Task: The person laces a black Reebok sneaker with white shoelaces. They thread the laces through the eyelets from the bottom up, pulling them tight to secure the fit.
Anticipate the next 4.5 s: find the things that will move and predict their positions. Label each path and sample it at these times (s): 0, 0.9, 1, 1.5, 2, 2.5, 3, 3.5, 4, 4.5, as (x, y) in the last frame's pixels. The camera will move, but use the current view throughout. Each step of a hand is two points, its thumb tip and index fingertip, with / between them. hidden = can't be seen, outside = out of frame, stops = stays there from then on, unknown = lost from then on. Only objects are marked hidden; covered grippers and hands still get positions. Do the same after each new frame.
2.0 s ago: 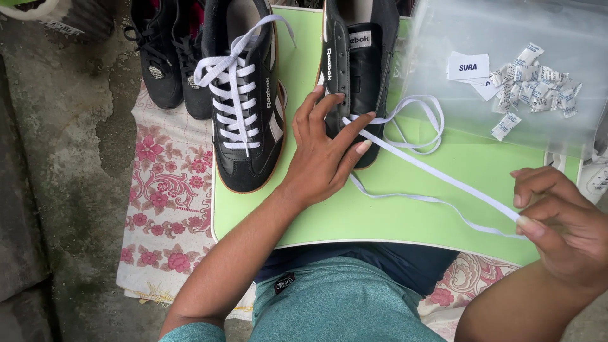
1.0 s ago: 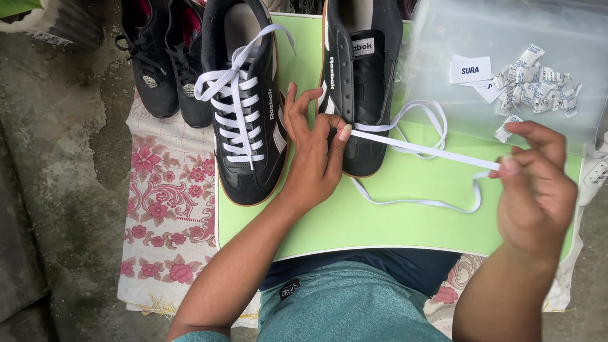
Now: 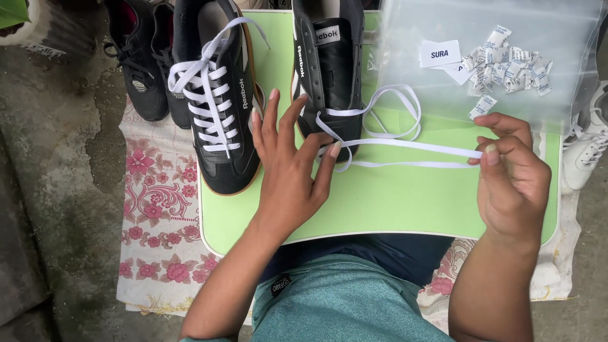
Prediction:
white shoelace: (394, 143) (396, 151) (378, 144) (327, 151) (372, 147) (347, 149) (322, 132) (319, 153) (331, 138) (343, 121)
left hand: (335, 147)/(330, 145) (395, 96)/(388, 99) (367, 71)/(359, 76) (214, 39)/(232, 34) (366, 128)/(377, 99) (301, 129)/(325, 102) (284, 110)/(305, 100) (309, 118)/(318, 107) (340, 161)/(351, 158) (326, 118)/(320, 102)
right hand: (488, 148)/(474, 163) (468, 160)/(455, 176) (470, 161)/(458, 179) (455, 148)/(444, 165) (412, 137)/(404, 147) (449, 124)/(441, 123) (312, 128)/(322, 124) (374, 130)/(377, 135) (317, 113)/(311, 114) (371, 134)/(373, 125)

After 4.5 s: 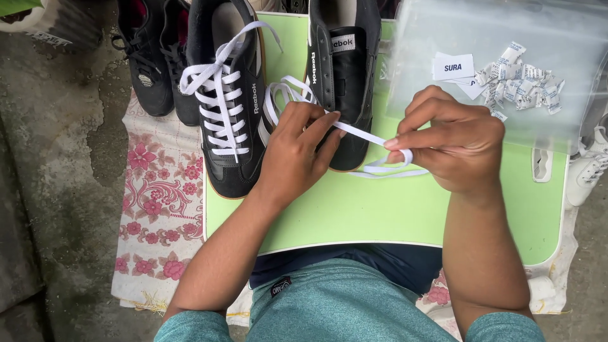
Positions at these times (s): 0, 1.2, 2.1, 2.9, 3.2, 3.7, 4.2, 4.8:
white shoelace: (359, 134) (341, 110) (365, 104) (350, 98) (379, 140) (370, 129) (359, 173) (382, 143)
left hand: (340, 129)/(336, 113) (339, 118)/(337, 124) (344, 117)/(349, 90) (339, 112)/(344, 117) (361, 145)/(368, 143) (347, 128)/(343, 129) (338, 179)/(332, 190) (384, 156)/(384, 150)
right hand: (387, 150)/(390, 142) (342, 122)/(344, 136) (354, 114)/(353, 116) (378, 124)/(373, 134) (333, 125)/(331, 121) (432, 133)/(426, 123) (421, 174)/(410, 168) (385, 134)/(372, 128)

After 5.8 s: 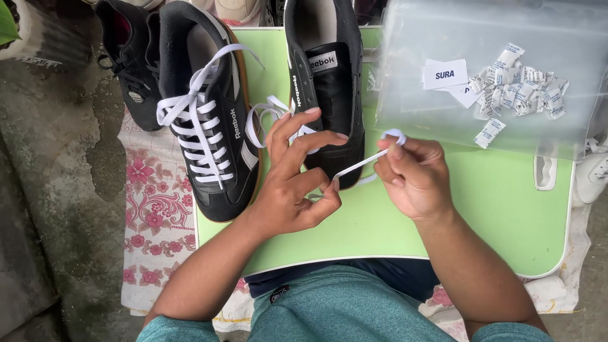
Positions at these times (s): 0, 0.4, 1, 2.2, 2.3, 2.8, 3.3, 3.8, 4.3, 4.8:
white shoelace: (351, 167) (339, 163) (354, 193) (340, 175) (344, 171) (345, 164) (335, 169) (347, 167) (335, 171) (344, 168)
left hand: (335, 178)/(320, 192) (351, 174)/(352, 153) (354, 206)/(350, 208) (351, 175)/(340, 180) (345, 177)/(333, 184) (355, 173)/(347, 153) (361, 177)/(357, 157) (350, 177)/(341, 182) (360, 167)/(349, 130) (342, 174)/(326, 188)
right hand: (393, 153)/(383, 142) (355, 170)/(349, 156) (389, 185)/(388, 182) (357, 161)/(360, 160) (366, 153)/(369, 152) (365, 153)/(358, 146) (357, 157)/(353, 152) (367, 149)/(364, 139) (372, 153)/(366, 146) (376, 142)/(369, 134)

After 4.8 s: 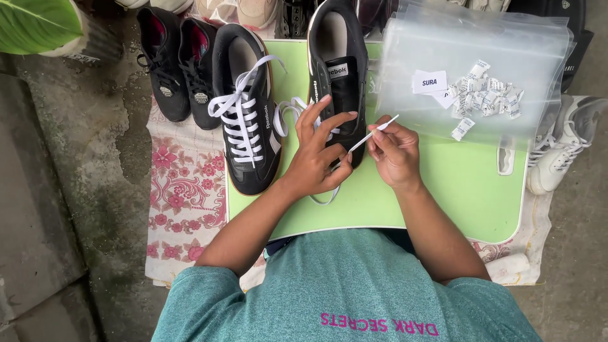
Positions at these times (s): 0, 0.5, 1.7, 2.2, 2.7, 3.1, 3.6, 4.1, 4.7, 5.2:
white shoelace: (351, 150) (350, 164) (352, 176) (355, 179) (353, 176) (355, 171) (359, 165) stops
left hand: (351, 153)/(339, 164) (348, 137)/(349, 125) (352, 141)/(357, 136) (351, 143)/(357, 137) (351, 139)/(356, 133) (350, 137)/(357, 130) (352, 136)/(358, 127) (355, 133)/(357, 125) (355, 124)/(349, 124) (353, 122)/(347, 126)
right hand: (375, 131)/(370, 125) (370, 137)/(377, 125) (379, 137)/(382, 132) (374, 145)/(377, 142) (371, 136)/(377, 131) (369, 132)/(372, 132) (366, 131)/(370, 134) (362, 130)/(371, 130) (362, 134)/(368, 129) (358, 136)/(368, 128)

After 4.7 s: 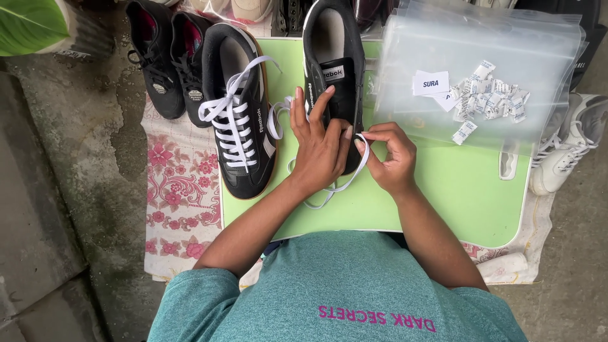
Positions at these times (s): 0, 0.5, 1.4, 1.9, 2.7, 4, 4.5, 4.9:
left hand: (351, 130)/(345, 130) (349, 128)/(343, 132) (349, 136)/(357, 126) (348, 135)/(350, 131) (348, 129)/(344, 133) (347, 131)/(343, 133) (343, 132)/(339, 136) (341, 132)/(336, 136)

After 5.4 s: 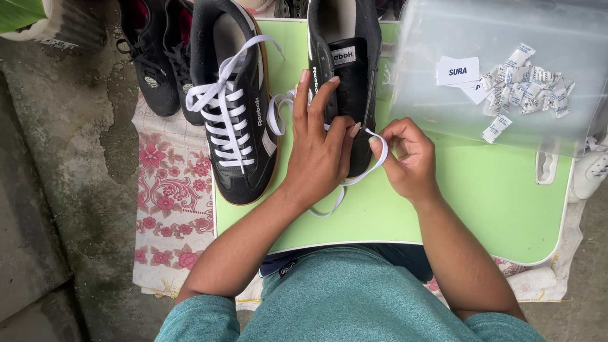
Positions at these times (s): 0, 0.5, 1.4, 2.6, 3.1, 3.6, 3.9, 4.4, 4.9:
white shoelace: (367, 171) (367, 173) (352, 130) (362, 137) (364, 134) (347, 135) (348, 133) (349, 134) (340, 131)
left hand: (355, 124)/(348, 126) (353, 123)/(347, 127) (331, 115)/(329, 121) (352, 126)/(338, 131) (347, 125)/(343, 130) (358, 133)/(351, 131) (344, 123)/(335, 126) (353, 132)/(356, 133) (346, 130)/(340, 131)
right hand: (374, 140)/(381, 137) (394, 138)/(396, 124) (372, 129)/(371, 145) (350, 143)/(350, 120) (357, 140)/(363, 118) (360, 146)/(356, 139) (357, 133)/(353, 133) (361, 135)/(354, 135) (357, 131)/(355, 131)

